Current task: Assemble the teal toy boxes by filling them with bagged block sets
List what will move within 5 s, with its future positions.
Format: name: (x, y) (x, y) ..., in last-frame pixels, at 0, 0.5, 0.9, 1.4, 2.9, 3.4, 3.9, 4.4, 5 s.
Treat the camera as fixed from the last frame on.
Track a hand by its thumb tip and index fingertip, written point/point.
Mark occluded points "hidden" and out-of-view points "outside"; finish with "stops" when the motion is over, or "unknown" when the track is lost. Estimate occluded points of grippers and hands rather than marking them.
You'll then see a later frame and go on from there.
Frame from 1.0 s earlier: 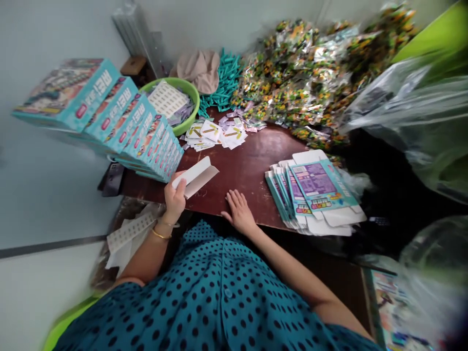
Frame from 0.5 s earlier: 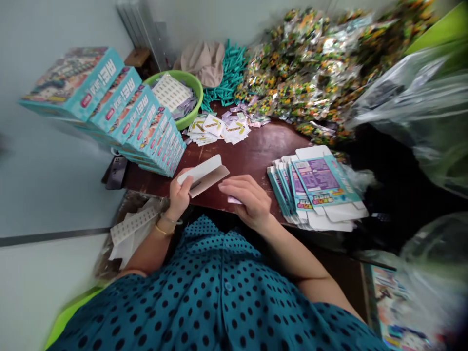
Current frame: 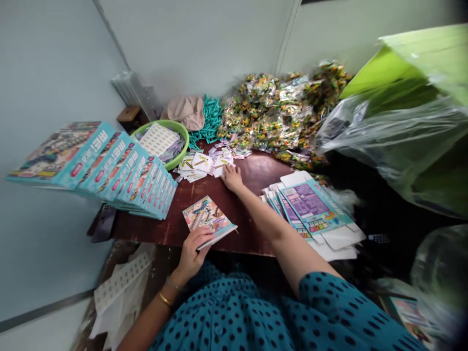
teal toy box: (209, 220) (198, 212) (201, 238) (202, 241) (203, 197) (198, 196) (200, 201) (204, 194) (204, 194)
clear bag of colorful blocks: hidden hidden hidden hidden hidden hidden (263, 145) (218, 185) (200, 197)
bunch of white printed cards: (222, 168) (227, 208) (229, 208) (221, 222) hidden hidden hidden hidden hidden
left hand: (209, 242)/(215, 238) (203, 238)/(207, 233) (186, 254)/(194, 250) (180, 224)/(185, 224) (211, 224)/(216, 215) (203, 218)/(208, 208) (214, 225)/(212, 209) (205, 177)/(211, 175) (204, 195)/(204, 192)
right hand: (221, 177)/(224, 167) (233, 219)/(233, 212) (231, 204)/(229, 195) (220, 223)/(218, 225) (282, 201)/(300, 189) (293, 189)/(297, 190) (264, 149)/(266, 151) (231, 187)/(219, 178) (273, 155)/(275, 155)

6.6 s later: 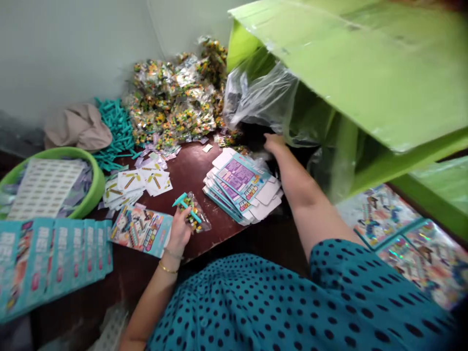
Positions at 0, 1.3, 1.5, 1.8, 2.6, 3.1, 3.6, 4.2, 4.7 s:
teal toy box: (142, 230) (139, 237) (140, 239) (152, 244) (150, 235) (158, 238) (159, 252) (160, 278) (163, 278)
clear bag of colorful blocks: (195, 214) (199, 231) (168, 253) (183, 236) hidden hidden hidden hidden hidden
teal brick separator: (186, 206) (190, 226) (158, 253) hidden hidden hidden hidden hidden hidden
black baseplates: hidden (203, 221) (171, 242) (184, 219) hidden hidden hidden hidden hidden
left hand: (191, 207)/(189, 202) (155, 246)/(155, 238) (129, 250)/(134, 238) (172, 247)/(173, 232) (138, 237)/(148, 234) (133, 231)/(140, 228) (144, 251)/(138, 235) (150, 256)/(150, 229) (143, 270)/(150, 251)
right hand: (260, 138)/(263, 134) (208, 231)/(204, 219) (179, 250)/(177, 240) (177, 227)/(176, 213) (157, 224)/(161, 224) (156, 253)/(161, 246) (174, 222)/(163, 223) (170, 268)/(147, 259) (178, 250)/(156, 251)

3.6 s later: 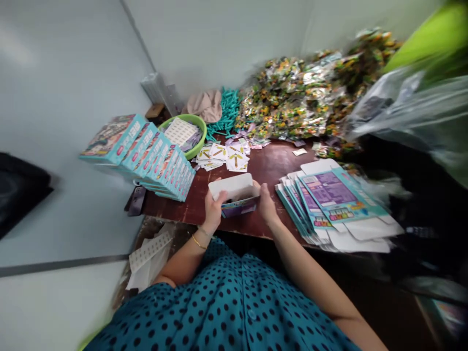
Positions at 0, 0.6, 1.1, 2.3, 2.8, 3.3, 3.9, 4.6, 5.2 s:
teal toy box: (235, 195) (232, 209) (232, 212) (200, 189) stops
teal toy box: (336, 196) (336, 196) (336, 196) (334, 194) (331, 165) (247, 190) (235, 227) (234, 231) (238, 230)
left hand: (224, 189)/(221, 180) (227, 195)/(230, 181) (219, 200)/(227, 193) (222, 195)/(216, 181) (279, 219)/(279, 199) (242, 202)/(243, 193) (219, 205)/(222, 201) (222, 206)/(229, 196) (226, 211)/(227, 202)
right hand: (257, 181)/(241, 181) (241, 209)/(227, 193) (246, 205)/(231, 195) (312, 207)/(331, 198) (327, 194)/(317, 187) (255, 199)/(279, 175) (257, 211)/(250, 207) (237, 209)/(232, 204) (246, 212)/(237, 208)

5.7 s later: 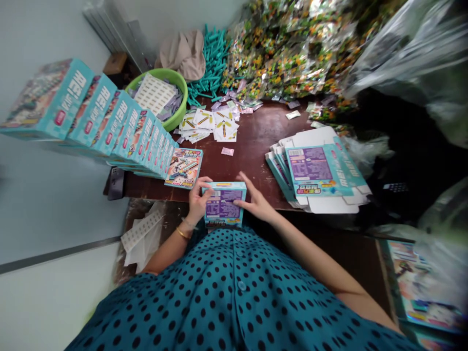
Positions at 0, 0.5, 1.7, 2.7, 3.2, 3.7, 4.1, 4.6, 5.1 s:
teal toy box: (224, 204) (227, 173) (216, 184) (195, 185) (208, 187) (209, 190) (213, 191) (221, 184) (196, 191)
white printed card: hidden hidden (223, 128) (248, 173) (240, 133) (237, 115) (240, 132) hidden hidden
white printed card: hidden hidden hidden hidden (239, 149) (210, 140) stops
left hand: (212, 185)/(210, 186) (238, 209)/(236, 186) (194, 178)/(198, 176) (166, 180)/(173, 179) (181, 181)/(186, 178) (184, 182)/(190, 180) (189, 182)/(195, 180) (192, 170)/(200, 170) (167, 183)/(176, 181)
right hand: (234, 199)/(228, 185) (231, 150)/(228, 150) (222, 134)/(224, 123) (254, 182)/(253, 184) (253, 140)/(249, 143) (242, 123)/(243, 129) (239, 129)/(242, 133) (222, 158)/(217, 158) (217, 155)/(217, 150)

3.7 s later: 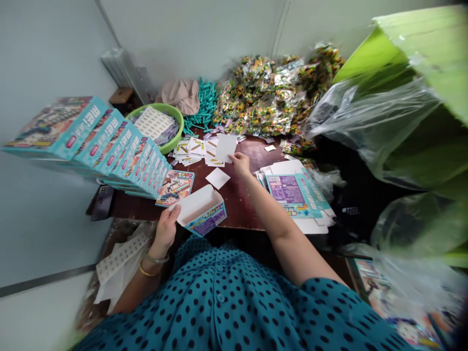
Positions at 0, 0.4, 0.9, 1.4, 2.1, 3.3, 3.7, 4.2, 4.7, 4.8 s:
teal toy box: (200, 212) (204, 213) (211, 206) (188, 213) (221, 183) (227, 187) stops
clear bag of colorful blocks: hidden hidden hidden hidden (286, 126) (197, 175) (197, 186) (211, 192) (230, 198) (233, 196)
teal brick separator: hidden hidden hidden hidden hidden (208, 154) (209, 170) (210, 195) (228, 201) (229, 203)
black baseplates: hidden hidden hidden hidden hidden hidden hidden hidden (353, 175) (310, 184)
white printed card: (226, 147) (228, 160) hidden hidden hidden hidden hidden hidden hidden hidden
left hand: (178, 204)/(183, 202) (183, 204)/(188, 202) (187, 193)/(193, 192) (163, 205)/(170, 203) (217, 190)/(223, 183) (196, 169)/(195, 170) (195, 181)/(196, 177) (210, 182)/(216, 178) (231, 189)/(233, 186) (229, 185)/(233, 184)
right hand: (230, 154)/(231, 159) (227, 158)/(230, 162) (214, 184)/(210, 183) (208, 179)/(208, 175) (285, 129)/(286, 128) (213, 150)/(207, 151) (205, 163)/(206, 160) (229, 182)/(230, 175) (354, 167)/(348, 160) (314, 169)/(308, 159)

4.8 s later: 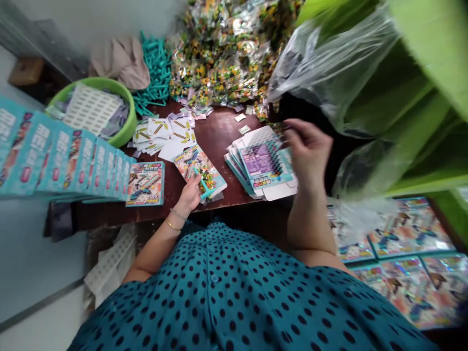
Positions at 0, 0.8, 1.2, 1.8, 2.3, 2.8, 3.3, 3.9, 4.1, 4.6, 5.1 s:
teal toy box: (199, 171) (200, 173) (189, 164) (193, 170) (201, 160) (195, 169) (194, 180) (195, 181) (196, 178) (141, 187) (138, 188)
teal toy box: (265, 161) (265, 161) (265, 161) (265, 161) (265, 161) (265, 161) (265, 161) (265, 161) (265, 161) (264, 163) (188, 190)
clear bag of colorful blocks: (206, 181) (235, 170) (227, 173) hidden hidden hidden hidden hidden hidden hidden hidden
teal brick separator: (204, 189) (241, 187) (240, 201) hidden hidden hidden hidden hidden hidden hidden hidden
black baseplates: (276, 154) (243, 174) (239, 185) (214, 175) hidden hidden hidden hidden hidden hidden hidden
left hand: (200, 171)/(204, 168) (212, 201)/(209, 181) (180, 169)/(179, 157) (213, 177)/(213, 170) (188, 160)/(192, 157) (178, 167)/(179, 163) (187, 172)/(192, 165) (183, 191)/(187, 181) (192, 189)/(185, 175) (169, 187)/(156, 176) (182, 191)/(178, 182)
right hand: (278, 137)/(273, 127) (245, 178)/(238, 171) (245, 186)/(237, 178) (210, 174)/(207, 171) (206, 172)/(201, 165) (217, 153)/(201, 150) (203, 172)/(187, 166) (204, 183)/(193, 173) (203, 177)/(191, 169) (248, 172)/(256, 162) (195, 200)/(200, 177)

